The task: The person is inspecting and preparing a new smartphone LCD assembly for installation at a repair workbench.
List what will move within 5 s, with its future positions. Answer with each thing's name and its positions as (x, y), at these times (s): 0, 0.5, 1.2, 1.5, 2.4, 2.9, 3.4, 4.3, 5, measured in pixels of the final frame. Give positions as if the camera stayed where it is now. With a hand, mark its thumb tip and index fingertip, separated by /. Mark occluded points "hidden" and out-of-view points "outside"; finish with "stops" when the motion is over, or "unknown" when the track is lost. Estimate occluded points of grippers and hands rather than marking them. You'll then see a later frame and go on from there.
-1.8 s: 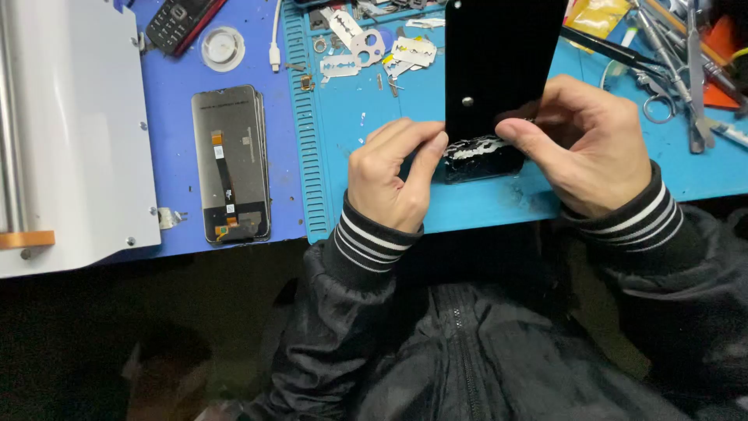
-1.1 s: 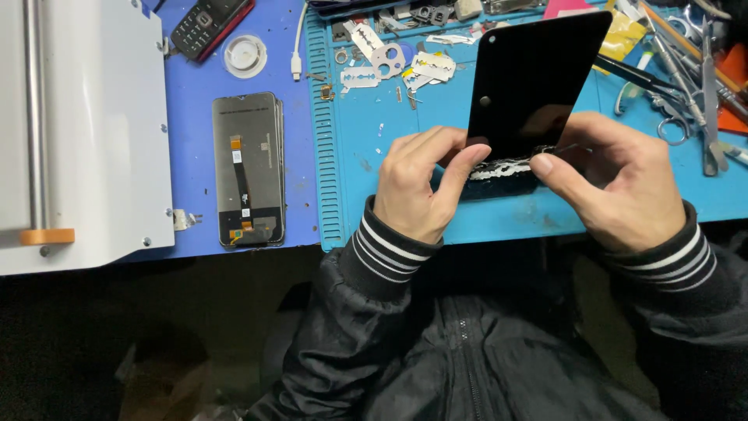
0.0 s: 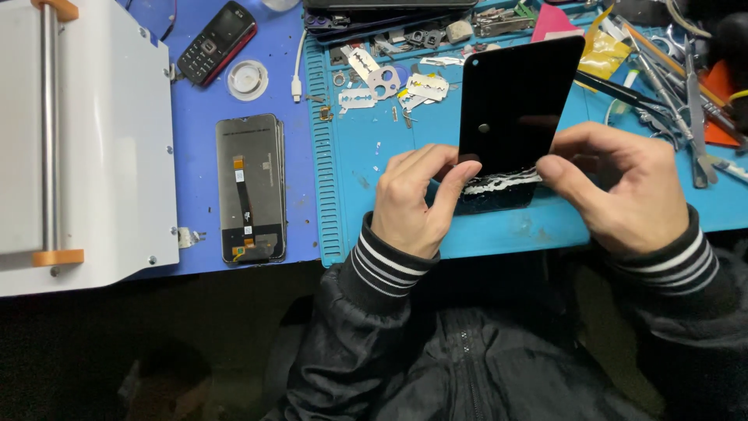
black smartphone LCD panel: (514, 119) (514, 123) (512, 138) (510, 139) (502, 133) stops
double-edge razor blade: (503, 184) (500, 185) (504, 192) (501, 190) (497, 191) (499, 191) (498, 192) (489, 193) (490, 198)
right hand: (541, 161)/(546, 159) (537, 175)/(539, 155) (540, 168)/(537, 165) (541, 184)/(535, 170) (529, 165)/(533, 162) (532, 162)/(535, 163) (532, 165)/(538, 173) (523, 184)/(525, 169) (526, 203)/(524, 176)

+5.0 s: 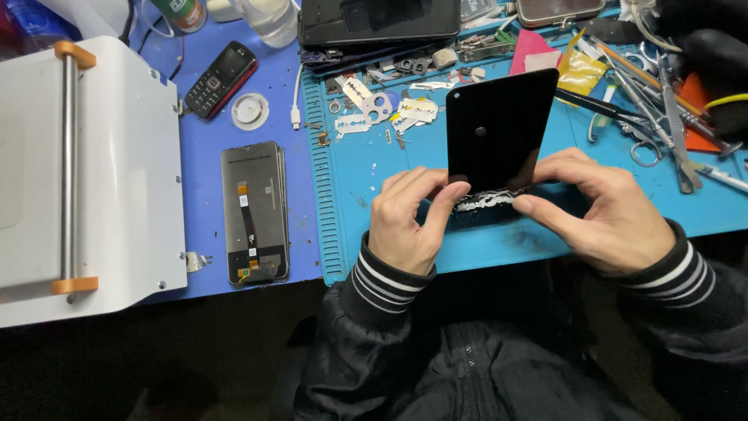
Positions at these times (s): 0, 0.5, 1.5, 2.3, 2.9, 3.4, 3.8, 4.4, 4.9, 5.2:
black smartphone LCD panel: (494, 144) (495, 144) (492, 140) (496, 143) (495, 142) (494, 157) (496, 157) (496, 157) (493, 157) (498, 160)
right hand: (520, 207)/(516, 182) (513, 200)/(510, 184) (523, 187)/(528, 183) (529, 206)/(525, 186) (531, 208)/(528, 178) (522, 205)/(522, 194) (516, 191)/(529, 200) (517, 200)/(516, 189) (516, 197)/(516, 188) (519, 219)/(510, 194)

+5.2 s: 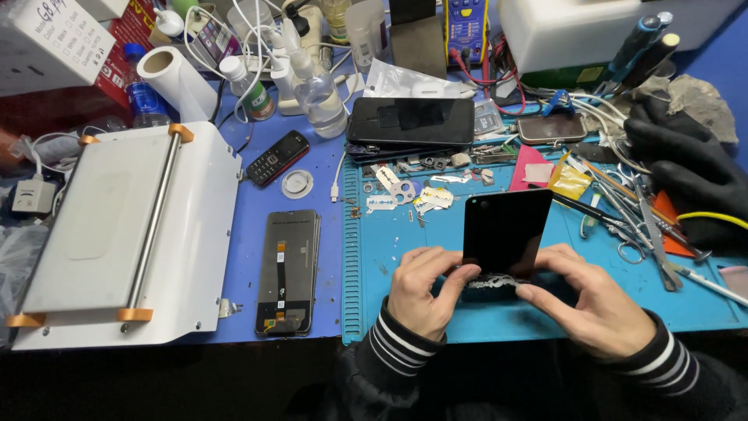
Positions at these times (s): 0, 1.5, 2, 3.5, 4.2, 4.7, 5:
black smartphone LCD panel: (503, 241) (501, 237) (499, 228) (489, 225) (493, 242) stops
left hand: (474, 267)/(472, 267) (472, 267)/(467, 263) (472, 262)/(471, 264) (475, 256)/(454, 221) (503, 277)/(484, 245) (512, 271)/(476, 233) (516, 289)/(483, 233)
right hand: (522, 293)/(513, 270) (526, 280)/(526, 261) (522, 272)/(525, 260) (517, 275)/(514, 256) (523, 282)/(519, 270) (523, 282)/(525, 271) (524, 286)/(529, 276)

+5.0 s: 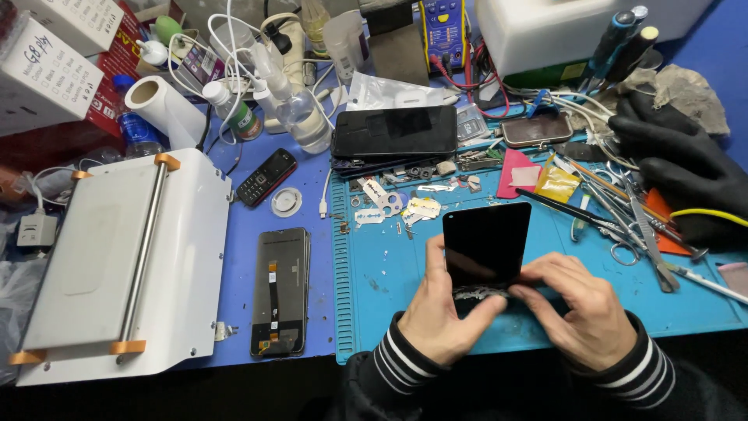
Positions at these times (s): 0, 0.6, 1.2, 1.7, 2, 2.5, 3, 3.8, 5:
black smartphone LCD panel: (484, 253) (482, 255) (480, 242) (478, 237) stops
double-edge razor blade: (480, 295) (480, 295) (472, 287) (467, 287) (470, 289) stops
left hand: (503, 299)/(469, 242) (514, 303)/(472, 250) (502, 293)/(460, 231) (475, 284)/(452, 238) (480, 277)/(453, 251) (486, 270)/(456, 250) (488, 270)/(460, 238) (477, 283)/(452, 243) (465, 280)/(451, 245)
right hand: (515, 292)/(519, 282) (515, 291)/(517, 284) (507, 283)/(511, 275) (500, 280)/(505, 276) stops

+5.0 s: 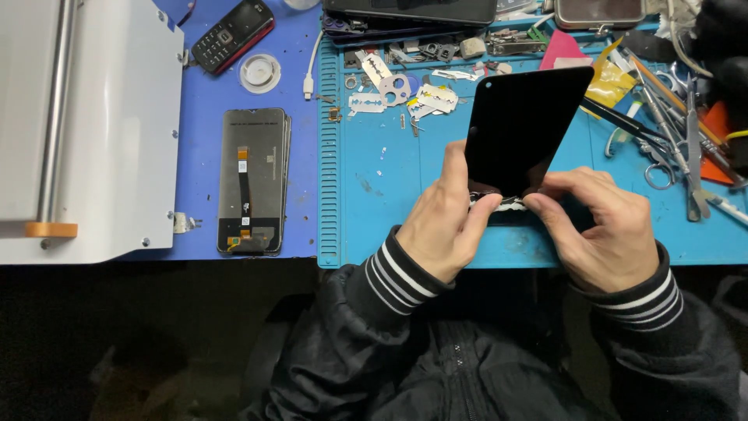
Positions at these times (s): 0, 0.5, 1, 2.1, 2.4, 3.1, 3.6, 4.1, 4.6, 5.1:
black smartphone LCD panel: (520, 139) (520, 139) (522, 141) (523, 142) (524, 141) (535, 137) stops
left hand: (492, 194)/(483, 149) (500, 192)/(487, 152) (514, 191)/(486, 142) (519, 184)/(484, 151) (498, 189)/(483, 143) (434, 147)/(435, 117) (519, 186)/(491, 175) (522, 185)/(499, 160) (513, 198)/(488, 142) (488, 201)/(483, 180)

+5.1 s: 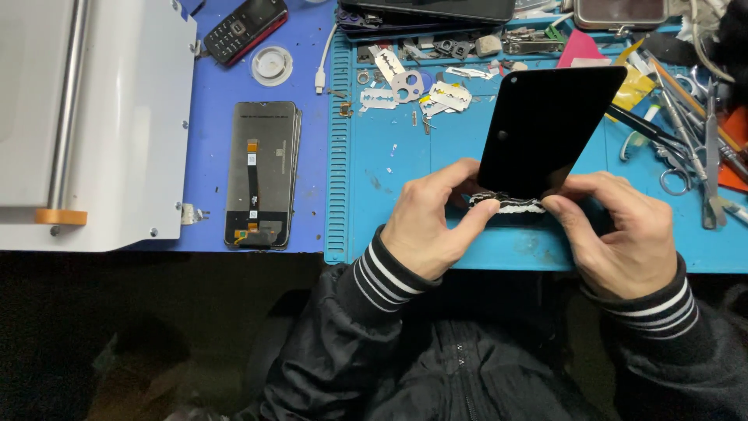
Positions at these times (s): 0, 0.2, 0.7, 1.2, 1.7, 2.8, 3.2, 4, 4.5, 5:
black smartphone LCD panel: (541, 139) (544, 139) (542, 140) (539, 141) (542, 145) (541, 140) (537, 145) (562, 141) stops
double-edge razor blade: (512, 207) (514, 208) (513, 208) (512, 210) (513, 210) (514, 209) (520, 212) (524, 208) stops
left hand: (493, 201)/(489, 181) (515, 181)/(495, 190) (509, 197)/(501, 181) (502, 200)/(498, 183) (505, 200)/(500, 190) (512, 196)/(492, 197) (505, 208)/(500, 191) (432, 173)/(422, 133) (391, 167)/(414, 152) (413, 186)/(407, 191)
right hand: (550, 198)/(560, 197) (551, 198)/(556, 195) (550, 200)/(559, 195) (549, 201)/(562, 193) (551, 201)/(561, 197) (551, 200)/(557, 196) (560, 203)/(560, 192) (559, 183)/(576, 174) stops

